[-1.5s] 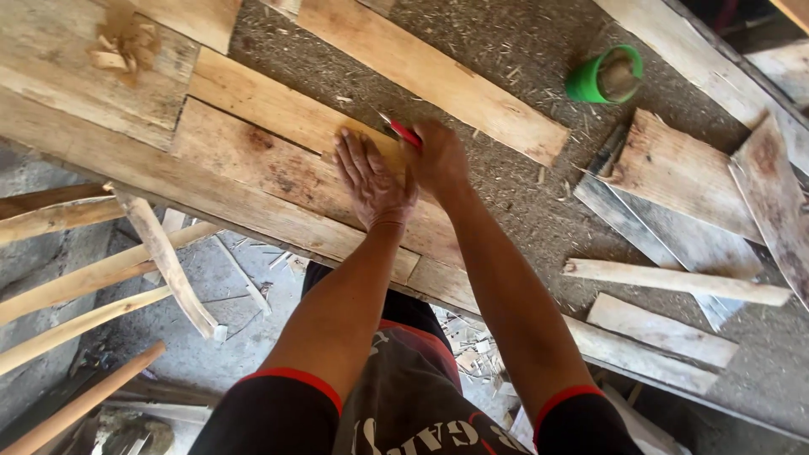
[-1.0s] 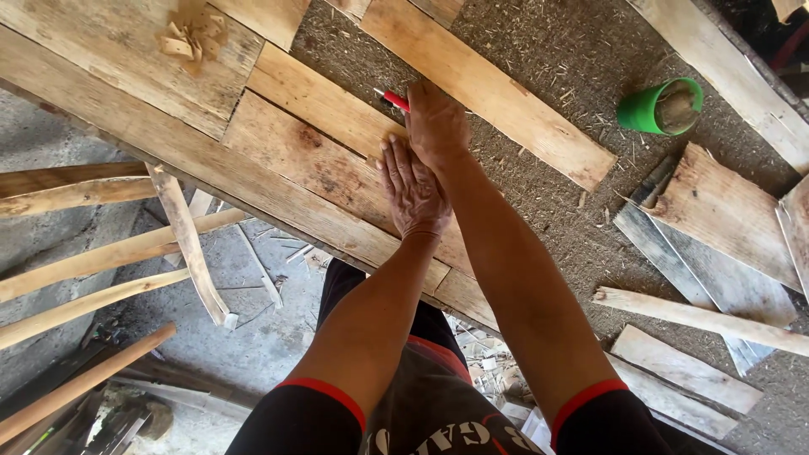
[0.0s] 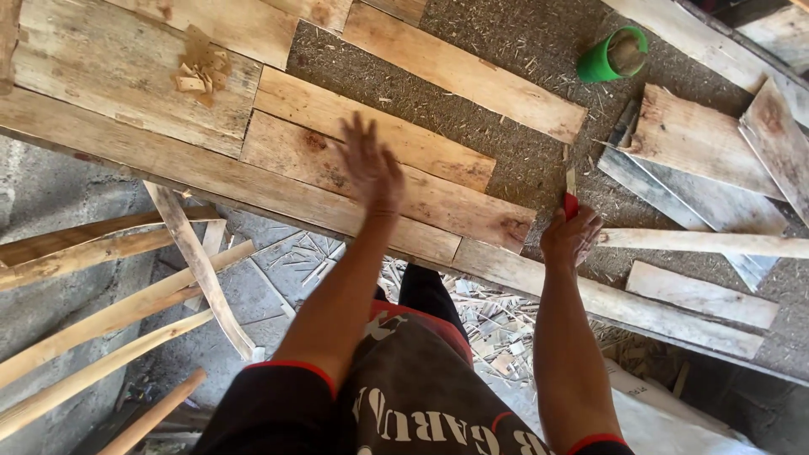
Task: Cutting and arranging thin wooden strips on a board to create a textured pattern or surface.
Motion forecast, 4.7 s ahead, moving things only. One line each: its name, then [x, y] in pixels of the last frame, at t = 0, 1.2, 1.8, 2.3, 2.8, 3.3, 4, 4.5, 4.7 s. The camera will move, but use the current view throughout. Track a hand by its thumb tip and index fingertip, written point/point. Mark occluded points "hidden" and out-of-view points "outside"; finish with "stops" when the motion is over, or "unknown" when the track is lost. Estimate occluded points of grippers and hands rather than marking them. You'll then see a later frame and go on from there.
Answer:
small piece of brown paper tape: hidden hidden hidden hidden hidden [182, 108] [193, 115] [491, 183] [550, 181]
left hand: [385, 139]/[371, 114] [359, 181]/[339, 143] [362, 238]/[352, 197] [204, 138]/[195, 127] [193, 101]/[183, 99] [174, 101]/[167, 102] [210, 111]/[200, 113] [497, 184]/[495, 177] [558, 173]/[560, 170]
right hand: [560, 210]/[584, 209] [371, 197]/[383, 159] [374, 194]/[385, 155] [375, 198]/[395, 160] [407, 249]/[434, 215] [416, 262]/[445, 231] [411, 241]/[420, 217] [496, 190]/[497, 179] [553, 181]/[554, 176]

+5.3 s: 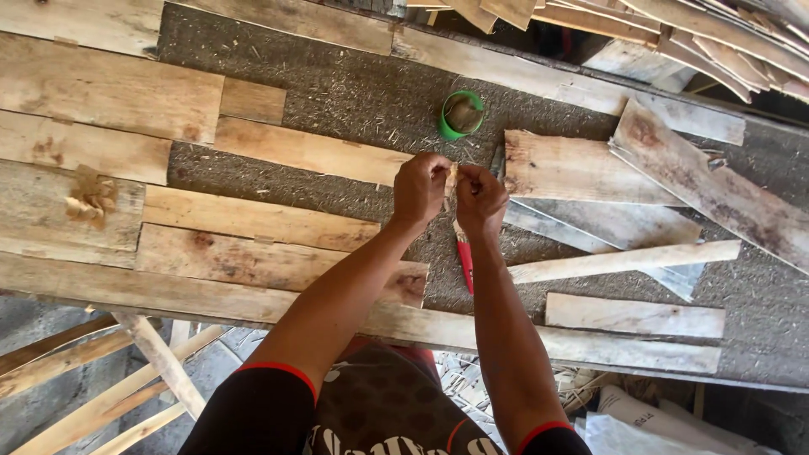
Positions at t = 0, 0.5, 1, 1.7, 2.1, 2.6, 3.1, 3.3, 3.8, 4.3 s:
small piece of brown paper tape: [453, 174] [468, 121] [473, 127] [477, 123] [462, 120] [439, 138] [328, 224] [264, 246] [124, 277] [129, 269]
left hand: [448, 168]/[448, 165] [459, 116]/[443, 105] [471, 115]/[438, 116] [469, 119]/[457, 101] [458, 116]/[447, 101] [429, 136]/[429, 132] [320, 223]/[320, 221] [256, 247]/[257, 244] [160, 309]/[132, 298] [159, 302]/[131, 291]
right hand: [463, 175]/[465, 166] [481, 129]/[501, 116] [484, 131]/[502, 124] [491, 126]/[508, 113] [477, 152]/[474, 114] [470, 151]/[474, 133] [334, 222]/[336, 222] [267, 238]/[271, 242] [124, 270]/[131, 265] [126, 264]/[132, 261]

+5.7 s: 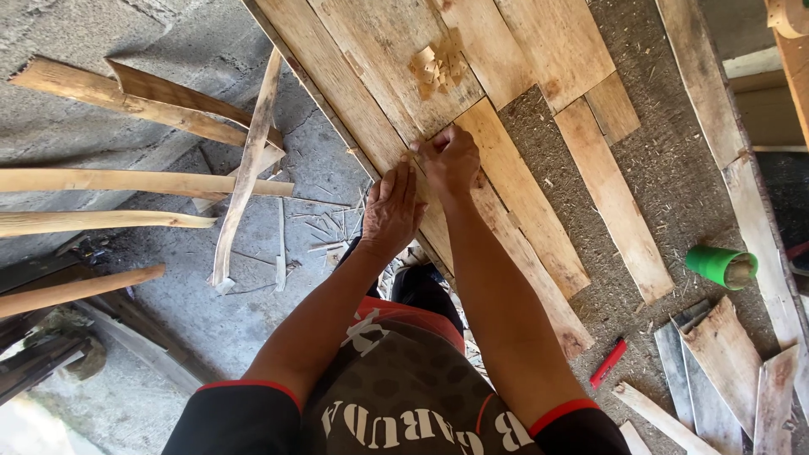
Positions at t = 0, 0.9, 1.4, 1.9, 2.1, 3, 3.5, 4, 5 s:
left hand: [426, 207]/[408, 165] [419, 212]/[404, 169] [419, 213]/[405, 170] [418, 212]/[401, 172] [417, 214]/[402, 174] [414, 101]/[411, 105] [433, 27]/[435, 16] [453, 25]/[446, 9] [449, 6]/[452, 4]
right hand: [414, 143]/[436, 147] [414, 146]/[439, 152] [421, 144]/[441, 152] [420, 165]/[439, 149] [445, 197]/[456, 189] [608, 342]/[610, 338] [583, 346]/[584, 343] [571, 344]/[574, 340] [560, 328]/[562, 324]

